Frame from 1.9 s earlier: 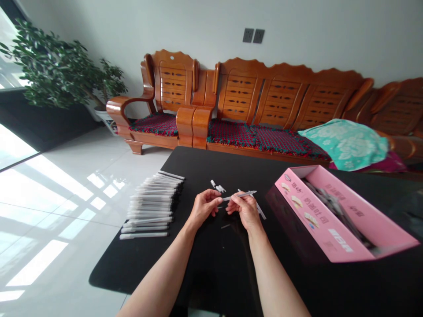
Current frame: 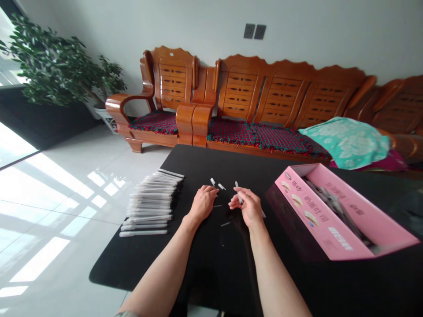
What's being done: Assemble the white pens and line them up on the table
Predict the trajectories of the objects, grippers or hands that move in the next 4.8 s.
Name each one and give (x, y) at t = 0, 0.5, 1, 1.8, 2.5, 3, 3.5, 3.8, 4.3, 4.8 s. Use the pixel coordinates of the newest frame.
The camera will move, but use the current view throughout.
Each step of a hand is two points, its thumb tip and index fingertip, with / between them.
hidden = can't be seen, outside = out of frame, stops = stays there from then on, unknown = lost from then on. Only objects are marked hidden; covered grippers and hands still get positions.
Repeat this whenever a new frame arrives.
white pen: (239, 194) (240, 192) (236, 192) (236, 194) (234, 194) (180, 184) hidden hidden hidden hidden
white pen cap: (218, 189) (218, 192) (217, 194) (221, 199) hidden hidden hidden hidden hidden hidden
left hand: (216, 195)/(221, 191) (215, 192)/(217, 194) (218, 195)/(220, 196) (224, 198)/(225, 200) (222, 198)/(226, 196) (162, 186)/(168, 185) (137, 204)/(141, 201) (142, 201)/(144, 191) (196, 188)/(200, 181) (219, 206)/(219, 207)
right hand: (239, 192)/(236, 187) (245, 188)/(240, 188) (243, 189)/(239, 189) (240, 190)/(239, 192) (238, 189)/(236, 192) (248, 187)/(244, 188) (249, 187)/(244, 188) (261, 188)/(259, 188) (257, 198)/(258, 199) unknown

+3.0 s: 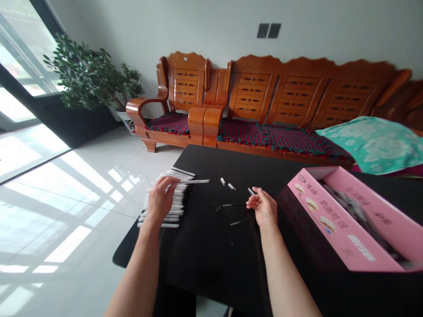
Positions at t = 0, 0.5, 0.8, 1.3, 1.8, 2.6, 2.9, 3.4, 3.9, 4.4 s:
white pen: hidden hidden (266, 202) (266, 201) (268, 197) (273, 190) (266, 190) (272, 192) (267, 191) (255, 191)
thin pen refill: (235, 204) (235, 204) (235, 204) (235, 204) (239, 204) (242, 194) (243, 195) hidden hidden hidden
small pen tip: (219, 209) (219, 209) (219, 209) (219, 209) hidden hidden hidden hidden hidden (229, 193)
left hand: (176, 183)/(181, 182) (153, 198)/(157, 195) (158, 195)/(159, 186) (207, 186)/(211, 179) (229, 205)/(229, 206) (226, 196)/(228, 199) (228, 197)/(230, 199) (216, 186)/(219, 184) (223, 210)/(221, 207) (228, 195)/(229, 194)
right hand: (259, 187)/(254, 188) (259, 187)/(255, 188) (273, 189)/(271, 190) (268, 199)/(269, 200) unknown

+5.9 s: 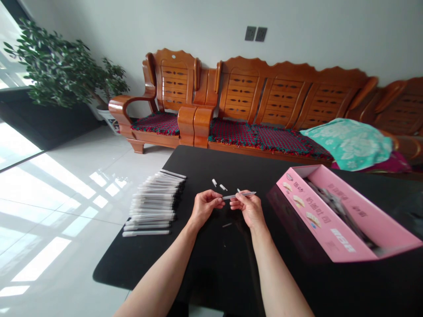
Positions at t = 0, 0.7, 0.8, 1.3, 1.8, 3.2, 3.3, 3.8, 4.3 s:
white pen: (238, 195) (238, 195) (238, 195) (238, 195) (239, 195) (244, 196) (242, 196) (242, 199) (249, 192)
left hand: (225, 198)/(222, 198) (224, 197)/(221, 202) (225, 199)/(221, 201) (225, 200)/(221, 198) (225, 198)/(222, 195) (211, 191)/(210, 191) (210, 195)/(208, 197) (212, 200)/(212, 198) (223, 192)/(228, 193)
right hand: (237, 194)/(238, 195) (237, 194)/(238, 195) (237, 193)/(238, 195) (237, 193)/(238, 195) (237, 193)/(238, 195) (242, 193)/(242, 195) (241, 194)/(241, 195) (242, 193)/(240, 186) (247, 193)/(244, 187)

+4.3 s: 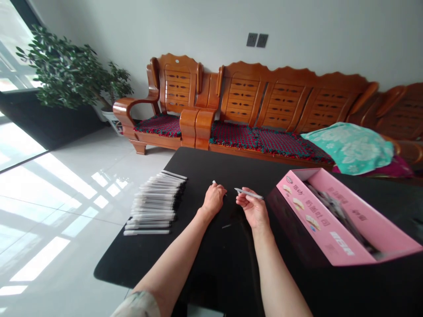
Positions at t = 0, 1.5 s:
left hand: (223, 193)/(228, 194) (227, 197)/(226, 203)

